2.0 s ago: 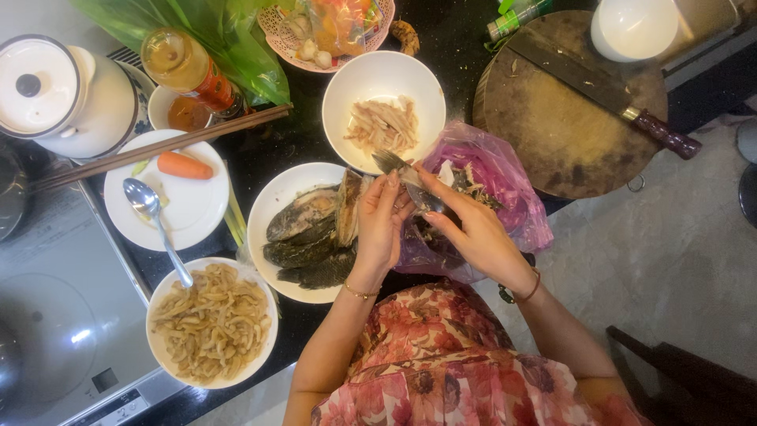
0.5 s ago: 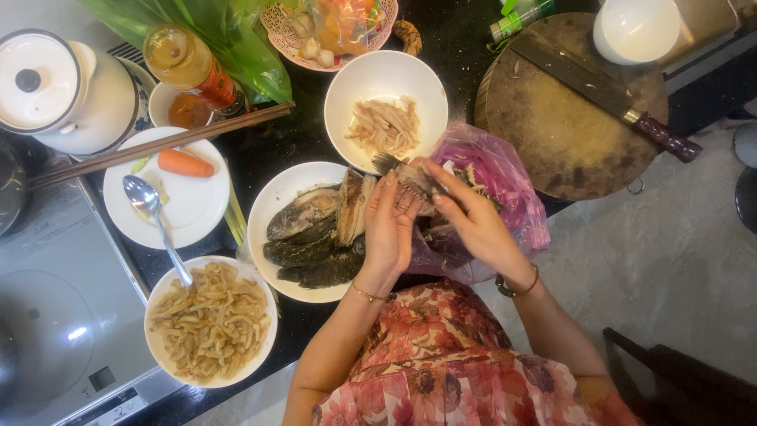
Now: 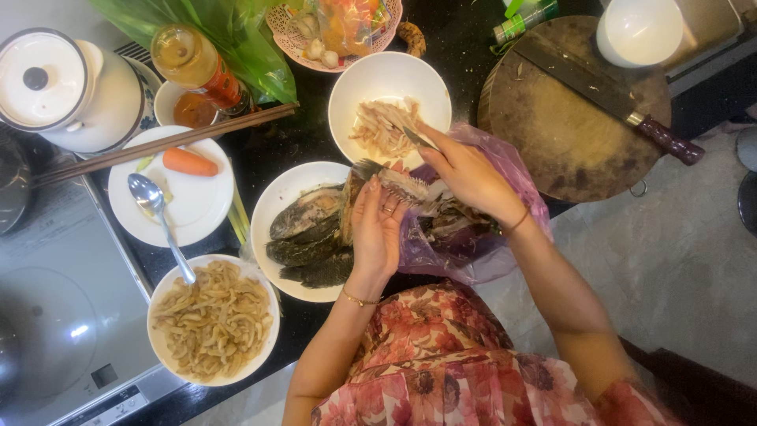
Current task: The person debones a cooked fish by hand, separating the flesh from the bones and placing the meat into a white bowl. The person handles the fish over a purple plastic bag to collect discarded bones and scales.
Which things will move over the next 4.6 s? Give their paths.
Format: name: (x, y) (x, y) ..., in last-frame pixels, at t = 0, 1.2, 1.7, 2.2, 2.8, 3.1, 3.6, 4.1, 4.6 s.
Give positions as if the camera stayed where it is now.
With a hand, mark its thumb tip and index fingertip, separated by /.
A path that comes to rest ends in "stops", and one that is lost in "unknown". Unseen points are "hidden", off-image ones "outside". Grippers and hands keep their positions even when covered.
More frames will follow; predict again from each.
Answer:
small black-handled knife: (423, 142) (423, 128) (419, 139) (419, 162) (451, 208) (457, 209) (461, 222) (461, 243) (467, 245)
cooked fish tail piece: (395, 183) (349, 187) (335, 193) hidden hidden hidden hidden hidden hidden
cooked fish piece with pale flesh and dark skin: (349, 207) (349, 207) (349, 207) (357, 206) (389, 203) (398, 200) (391, 194) (414, 193) (423, 192)
left hand: (374, 181)/(385, 170) (350, 185)/(342, 179) (351, 193)/(343, 192) (351, 192)/(343, 192) (376, 190)/(379, 182) (397, 206)/(387, 176) (393, 197)/(382, 173) (409, 202)/(389, 175) (410, 203)/(393, 175)
right hand: (425, 154)/(422, 123) (420, 136)/(410, 110) (420, 151)/(409, 122) (419, 167)/(403, 141) (415, 196)/(406, 184) (419, 194)/(411, 187) (455, 173)/(435, 158) (440, 207)/(423, 176) (453, 196)/(421, 185)

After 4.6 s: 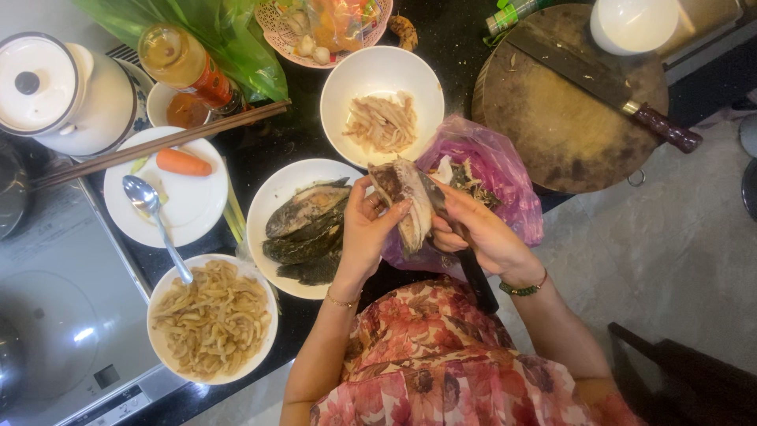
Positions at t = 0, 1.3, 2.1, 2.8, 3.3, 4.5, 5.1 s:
small black-handled knife: (461, 246) (467, 245) (487, 240) (475, 248) (469, 246) (474, 243) (476, 253)
cooked fish piece with pale flesh and dark skin: (405, 201) (405, 204) (439, 175) (424, 181) (412, 181) stops
left hand: (404, 205)/(387, 177) (403, 209)/(394, 171) (431, 192)/(422, 158) (421, 193)/(417, 151) (420, 193)/(415, 157) (421, 197)/(415, 157) (418, 193)/(410, 160)
right hand: (446, 197)/(415, 187) (449, 192)/(412, 192) (472, 190)/(451, 160) (462, 197)/(438, 202) (455, 210)/(429, 187) (448, 220)/(437, 178) (453, 204)/(432, 175)

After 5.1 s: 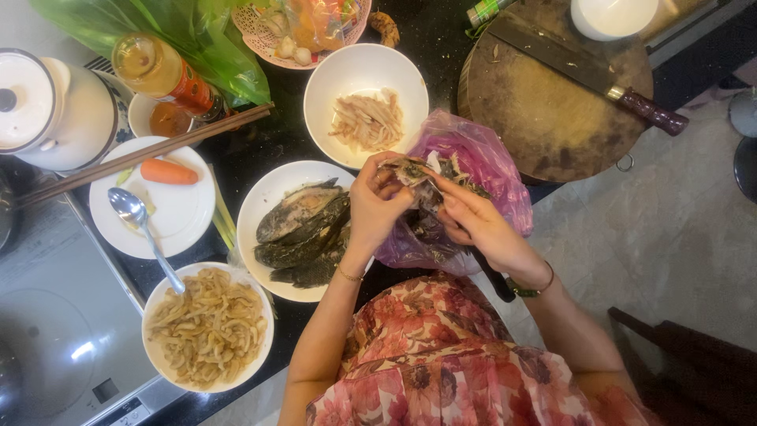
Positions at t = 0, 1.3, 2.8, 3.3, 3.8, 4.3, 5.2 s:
cooked fish piece with pale flesh and dark skin: (409, 176) (403, 174) (395, 177) (395, 175) (394, 172) (397, 174) (403, 160)
left hand: (411, 189)/(402, 157) (414, 184)/(400, 151) (398, 178)/(388, 155) (400, 179)/(388, 155) (410, 187)/(391, 147) (402, 186)/(387, 152) (379, 165)/(372, 151)
right hand: (446, 198)/(425, 170) (448, 194)/(424, 169) (444, 194)/(426, 159) (435, 200)/(419, 171) (437, 201)/(414, 178) (442, 196)/(422, 169) (438, 215)/(428, 177)

